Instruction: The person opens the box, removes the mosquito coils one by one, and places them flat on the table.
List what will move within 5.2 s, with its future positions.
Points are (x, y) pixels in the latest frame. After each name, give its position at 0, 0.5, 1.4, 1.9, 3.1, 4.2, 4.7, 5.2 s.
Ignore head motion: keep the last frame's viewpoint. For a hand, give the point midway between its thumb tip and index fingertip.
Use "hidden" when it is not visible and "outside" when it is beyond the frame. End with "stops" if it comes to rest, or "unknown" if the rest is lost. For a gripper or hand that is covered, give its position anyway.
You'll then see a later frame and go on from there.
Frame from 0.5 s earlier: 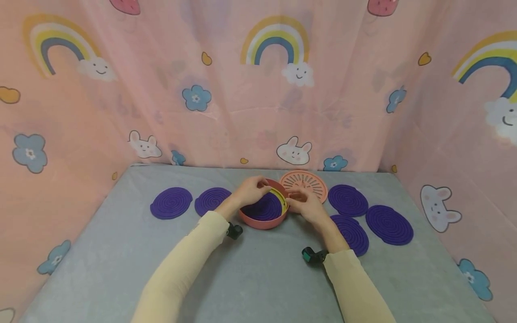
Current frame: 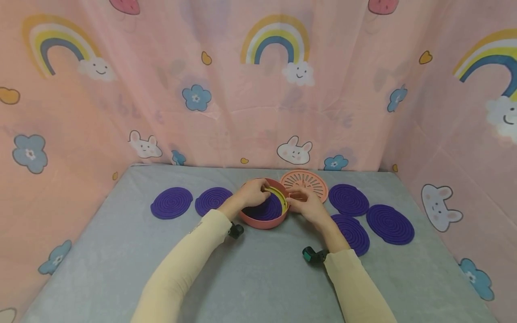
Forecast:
purple spiral mosquito coil: (262, 207) (262, 206) (263, 203) (260, 202) (246, 200) (207, 206) (191, 214) (181, 224)
left hand: (277, 190) (277, 188) (272, 190) (269, 192) (251, 189) (211, 194) (195, 204) (185, 212)

